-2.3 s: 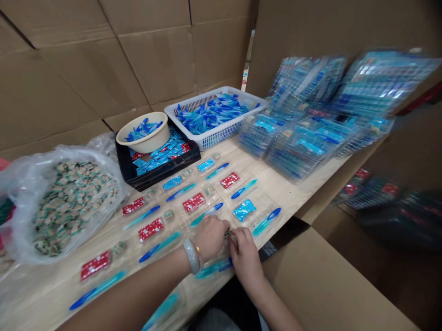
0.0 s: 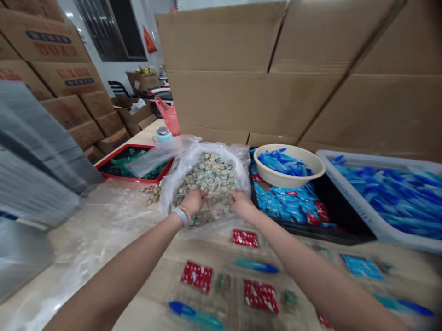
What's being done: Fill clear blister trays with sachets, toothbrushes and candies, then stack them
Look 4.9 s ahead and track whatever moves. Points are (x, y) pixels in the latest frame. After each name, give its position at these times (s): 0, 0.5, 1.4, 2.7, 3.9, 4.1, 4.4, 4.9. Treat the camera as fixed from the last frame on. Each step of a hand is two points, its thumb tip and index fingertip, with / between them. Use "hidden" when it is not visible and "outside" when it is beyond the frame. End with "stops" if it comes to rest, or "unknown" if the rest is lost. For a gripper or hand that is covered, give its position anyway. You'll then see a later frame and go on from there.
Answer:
left hand: (207, 198)/(207, 199) (209, 204)/(208, 202) (213, 206)/(218, 201) (209, 203)/(212, 203) (203, 202)/(207, 200) (203, 202)/(207, 202) (203, 205)/(206, 207) (209, 207)/(212, 207)
right hand: (230, 197)/(224, 198) (221, 198)/(217, 200) (223, 204)/(217, 202) (222, 202)/(219, 203) (217, 203)/(214, 204) (213, 204)/(210, 205) (218, 204)/(213, 205) (221, 207)/(213, 203)

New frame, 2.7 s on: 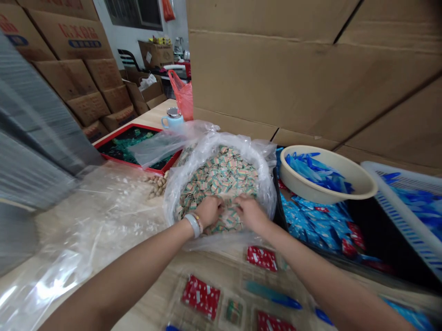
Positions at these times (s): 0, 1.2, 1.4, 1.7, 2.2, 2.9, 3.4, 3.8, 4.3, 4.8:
left hand: (222, 207)/(225, 208) (214, 206)/(219, 203) (215, 206)/(220, 206) (214, 209)/(218, 211) (221, 212)/(224, 212) (215, 196)/(219, 193) (212, 189)/(221, 183) (213, 190)/(217, 193) (220, 203)/(227, 202) (221, 206)/(228, 202)
right hand: (237, 208)/(233, 208) (232, 209)/(227, 209) (227, 210)/(223, 211) (233, 210)/(226, 210) (235, 213)/(226, 207) (234, 207)/(227, 204) (229, 193)/(224, 189) (231, 201)/(226, 200) stops

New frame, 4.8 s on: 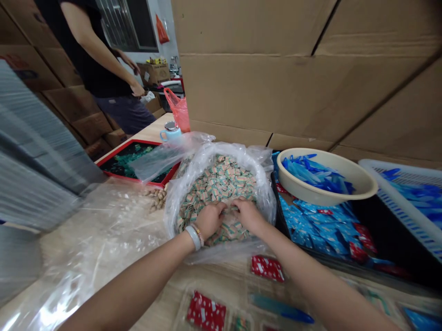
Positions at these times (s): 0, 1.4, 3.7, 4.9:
left hand: (221, 216)/(228, 212) (222, 218)/(230, 208) outside outside
right hand: (234, 212)/(228, 210) (232, 217)/(225, 215) outside outside

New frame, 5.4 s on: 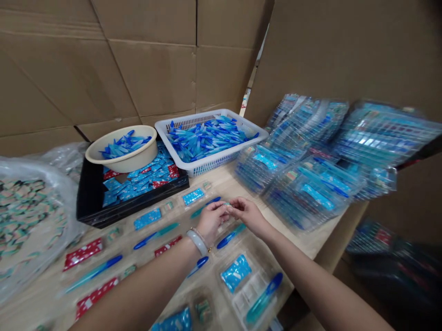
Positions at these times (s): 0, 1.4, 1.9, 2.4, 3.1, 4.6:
clear blister tray with blue sachet: (183, 319) hidden hidden hidden hidden outside
left hand: (229, 206)/(227, 204) (262, 253)/(264, 256) (258, 249)/(260, 247) (266, 253)/(261, 250) (266, 256)/(263, 254) outside
right hand: (227, 209)/(227, 207) (273, 256)/(266, 250) (271, 255)/(264, 251) (276, 249)/(273, 247) (280, 254)/(274, 254) outside

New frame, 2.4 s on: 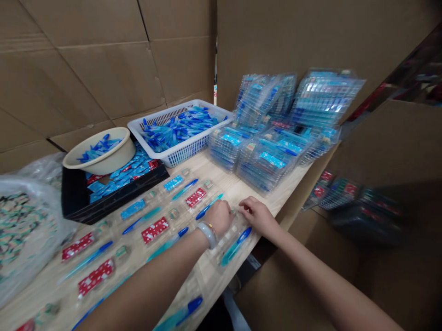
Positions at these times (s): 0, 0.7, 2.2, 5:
clear blister tray with blue sachet: hidden hidden outside (127, 254)
left hand: (234, 214)/(230, 213) (234, 217)/(232, 216) outside (114, 253)/(134, 247)
right hand: (241, 209)/(240, 209) (244, 213)/(241, 214) outside (136, 229)/(149, 228)

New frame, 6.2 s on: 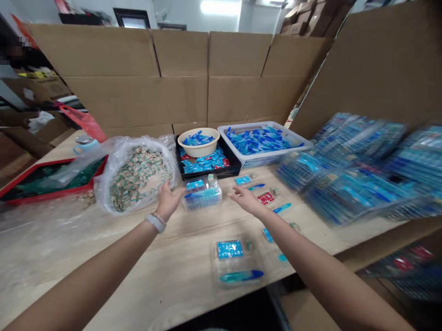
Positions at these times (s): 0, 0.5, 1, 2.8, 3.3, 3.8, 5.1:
clear blister tray with blue sachet: (237, 260) (237, 260) (237, 260) (270, 194) (254, 184) (250, 195) (195, 180)
left hand: (188, 184)/(174, 178) (211, 200)/(208, 182) (208, 221)/(208, 212) (265, 193)/(260, 192) unknown
right hand: (227, 189)/(230, 183) (214, 178)/(208, 175) (244, 204)/(247, 215) (283, 182)/(278, 182) (264, 174)/(260, 176) (267, 185)/(259, 181) (218, 158)/(208, 180)

